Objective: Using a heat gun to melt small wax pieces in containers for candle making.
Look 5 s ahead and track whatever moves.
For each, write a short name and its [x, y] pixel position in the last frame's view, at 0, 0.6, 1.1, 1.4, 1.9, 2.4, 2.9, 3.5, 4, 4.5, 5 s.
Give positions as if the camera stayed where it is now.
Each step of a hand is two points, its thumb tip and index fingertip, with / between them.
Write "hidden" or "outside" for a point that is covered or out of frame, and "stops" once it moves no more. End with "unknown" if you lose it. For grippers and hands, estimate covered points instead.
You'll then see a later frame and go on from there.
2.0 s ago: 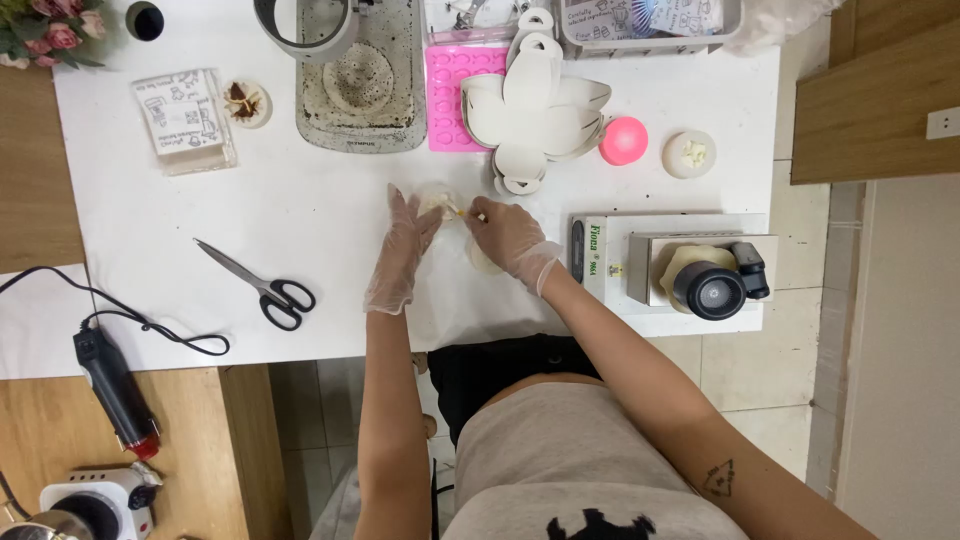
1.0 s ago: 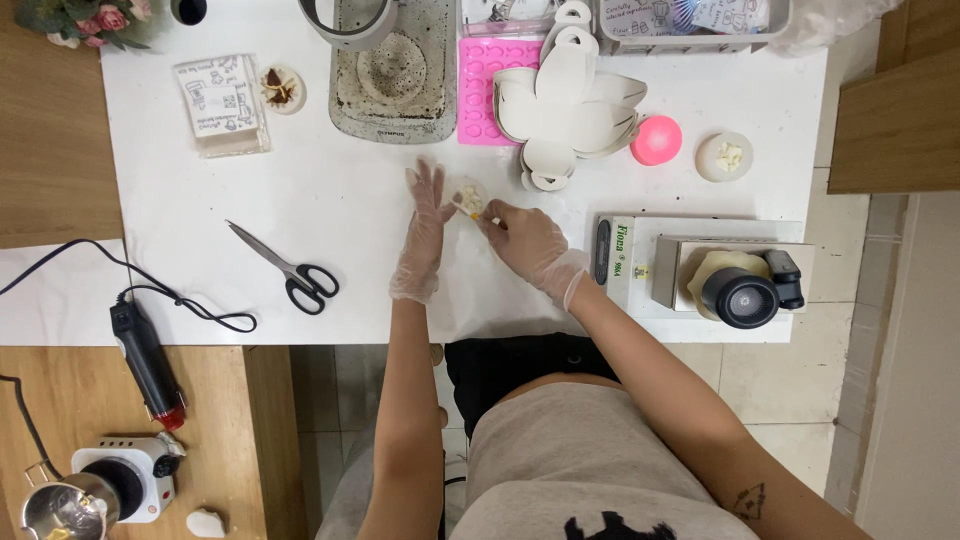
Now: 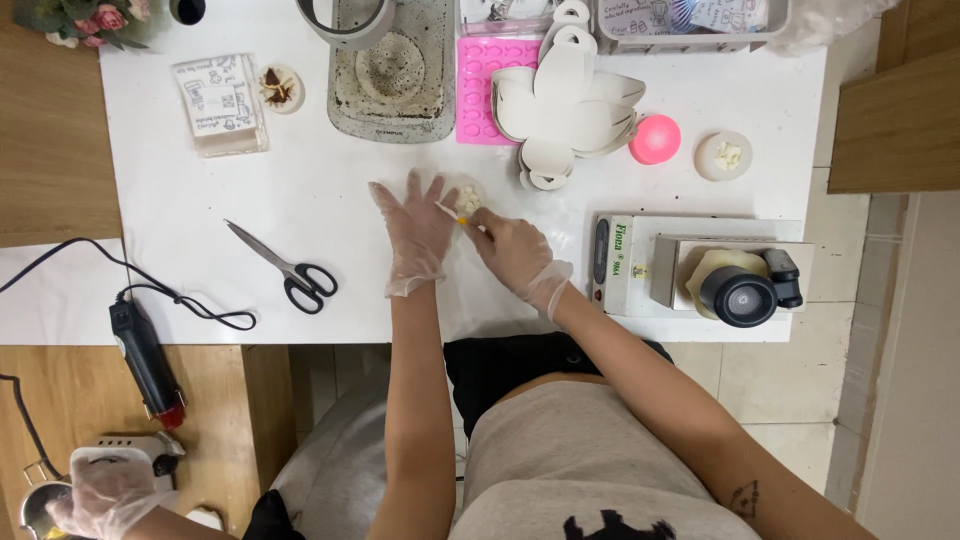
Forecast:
yellow-handled craft tool: [462, 220] [483, 208] [475, 211] [496, 207] [499, 208] [489, 210] [470, 215] [486, 215] [489, 216] [492, 217] [501, 209]
left hand: [370, 186]/[419, 168] [382, 184]/[449, 172] [394, 190]/[462, 188] [407, 190]/[474, 196] [413, 188]/[474, 199] [409, 195]/[480, 196] [416, 198]/[478, 192] [461, 207]/[508, 211] [437, 200]/[515, 204] [459, 214]/[521, 212] [469, 223]/[523, 220]
right hand: [471, 228]/[475, 223] [490, 215]/[497, 214] [481, 218]/[489, 216] [500, 210]/[507, 211] [502, 213]/[509, 214] [497, 218]/[503, 214] [482, 224]/[480, 214] [494, 222]/[499, 220] [501, 227]/[501, 221] [500, 223]/[505, 228] [516, 208]/[501, 225]

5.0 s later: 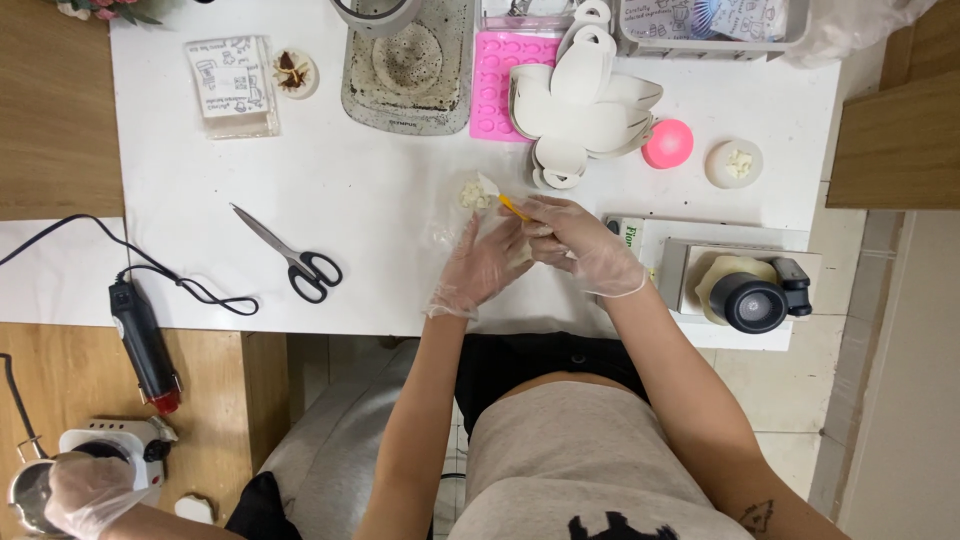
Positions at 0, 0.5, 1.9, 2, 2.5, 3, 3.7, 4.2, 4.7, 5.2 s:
yellow-handled craft tool: [506, 201] [511, 206] [481, 230] [482, 232] [470, 220] [475, 232] [481, 111] [449, 28] [443, 52] [443, 52]
left hand: [471, 214]/[525, 213] [430, 208]/[404, 175] [463, 229]/[444, 170] [463, 230]/[443, 171] [465, 221]/[435, 178] [464, 221]/[431, 185] [468, 200]/[426, 168] [468, 202]/[428, 158] [456, 198]/[419, 150] [417, 210]/[398, 173]
right hand: [521, 200]/[505, 217] [515, 220]/[513, 217] [496, 255]/[494, 239] [500, 260]/[498, 242] [488, 248]/[484, 219] [496, 262]/[488, 235] [493, 127]/[499, 121] [449, 34]/[450, 18] [472, 220]/[477, 192] [448, 253]/[462, 234]

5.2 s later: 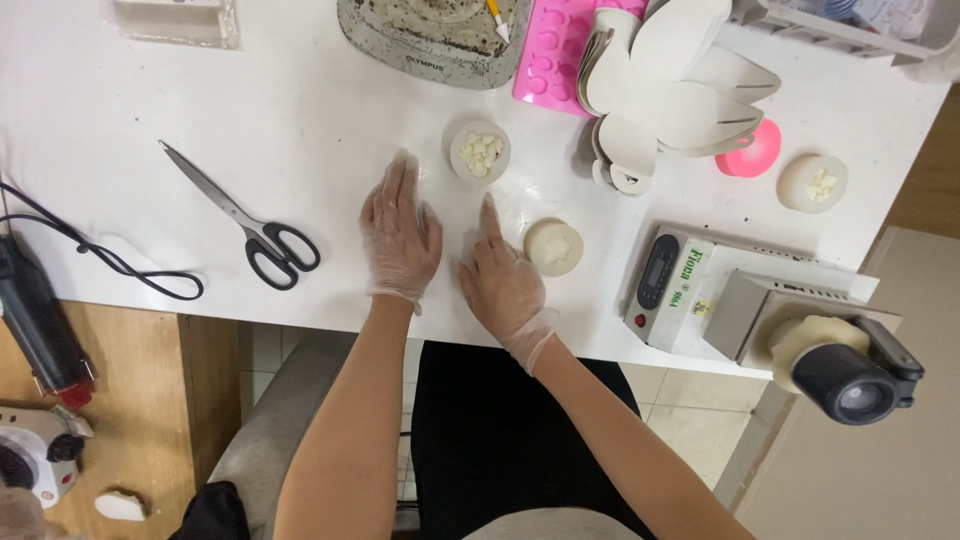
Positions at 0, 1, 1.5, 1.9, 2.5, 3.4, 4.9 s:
round cream-colored mold: [554, 246] [554, 246] [554, 246] [554, 246] [552, 241] [600, 229] [609, 230]
right hand: [461, 268]/[480, 247] [455, 243]/[473, 230] [482, 221]/[504, 217] [471, 238]/[502, 226] [517, 269]/[588, 203] [576, 245]/[635, 205] [510, 290]/[539, 285]

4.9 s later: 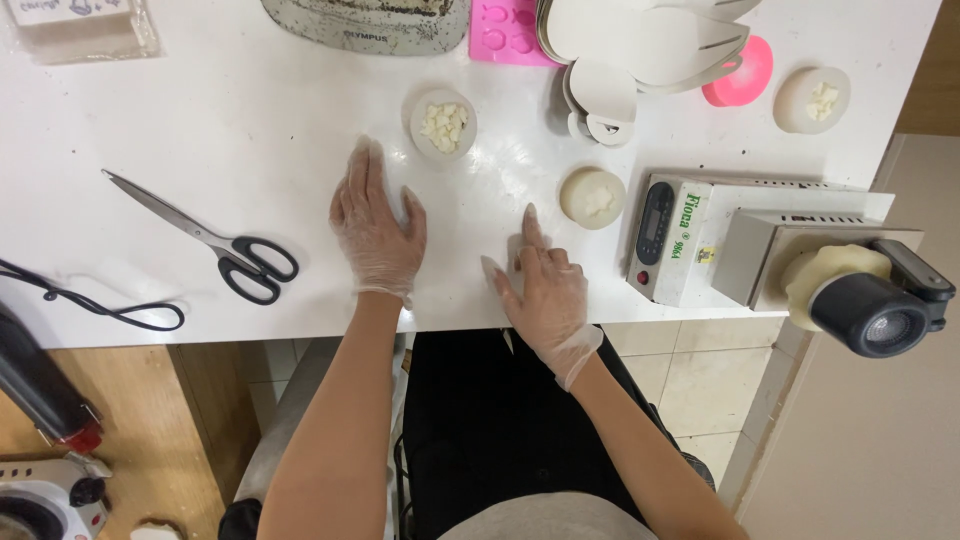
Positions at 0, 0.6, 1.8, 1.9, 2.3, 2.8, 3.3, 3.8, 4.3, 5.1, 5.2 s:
black heat gun with red tip: [42, 393] [42, 393] [42, 393] [42, 393] [42, 393] [42, 393] outside outside [47, 286] [313, 334] [419, 279]
left hand: [409, 199]/[370, 149] [405, 196]/[366, 152] [415, 199]/[375, 151] [418, 198]/[379, 151] [412, 193]/[375, 151] [246, 258]/[193, 253] outside unknown
right hand: [495, 275]/[525, 266] [474, 281]/[501, 244] [451, 231]/[479, 217] [443, 230]/[470, 199] [455, 275]/[456, 221] [518, 251]/[533, 178] [556, 180]/[556, 143] unknown

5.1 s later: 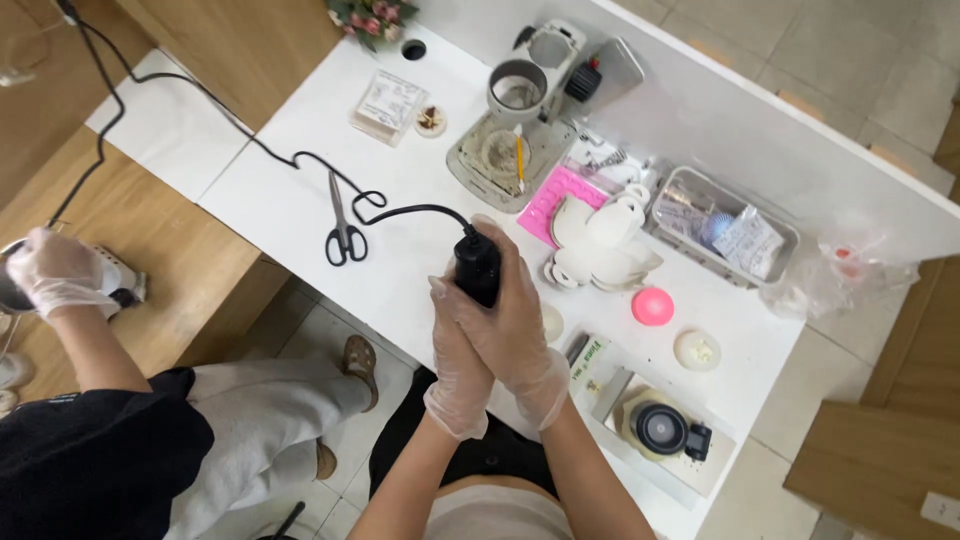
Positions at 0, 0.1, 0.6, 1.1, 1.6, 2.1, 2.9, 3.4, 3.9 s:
black heat gun with red tip: [477, 273] [510, 289] [540, 310] [500, 309] [403, 274] [430, 281] [463, 266] [462, 267] [565, 273]
round translucent mold with wax pieces: [696, 349] [696, 349] [696, 349] [696, 349] [743, 392] [766, 391] [546, 335] [584, 314] hidden
left hand: [443, 283]/[483, 253] [483, 302]/[499, 277] [553, 322]/[539, 282] [544, 301]/[521, 271] [442, 249]/[422, 236] [459, 256]/[445, 242] [494, 243]/[476, 228] [493, 246]/[477, 230] [572, 251]/[566, 231]
right hand: [447, 288]/[488, 229] [475, 296]/[515, 244] [521, 303]/[565, 268] [590, 341]/[624, 272] [722, 393]/[770, 370] [753, 403]/[778, 373] [552, 347]/[558, 322] [595, 328]/[585, 293] [552, 295]/[590, 239]

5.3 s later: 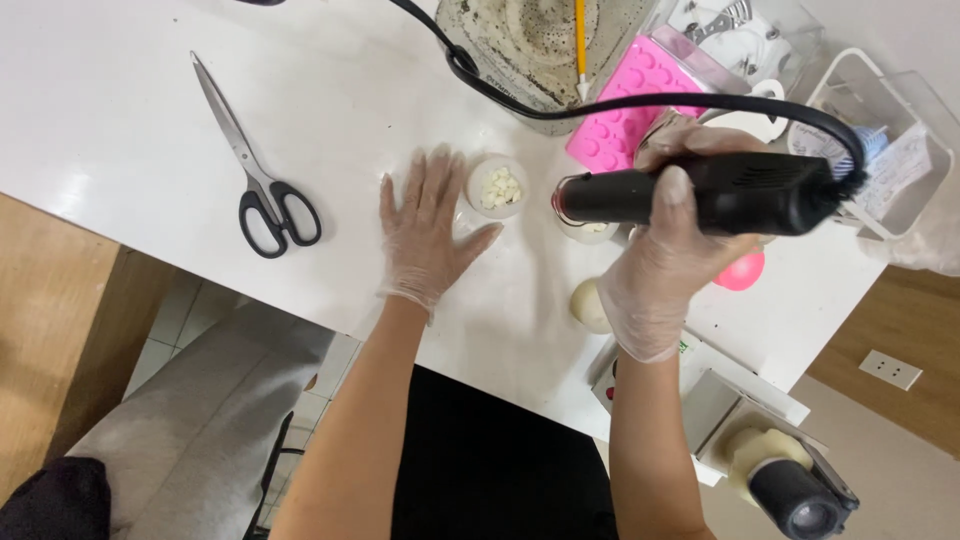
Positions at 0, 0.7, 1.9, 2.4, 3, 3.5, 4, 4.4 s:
black heat gun with red tip: [698, 195] [644, 194] [698, 189] [692, 181] stops
left hand: [495, 232]/[457, 160] [503, 238]/[451, 158] [538, 202]/[514, 135] stops
right hand: [658, 170]/[697, 155] [630, 178]/[657, 150] [653, 165]/[703, 137] [655, 153]/[703, 127] stops

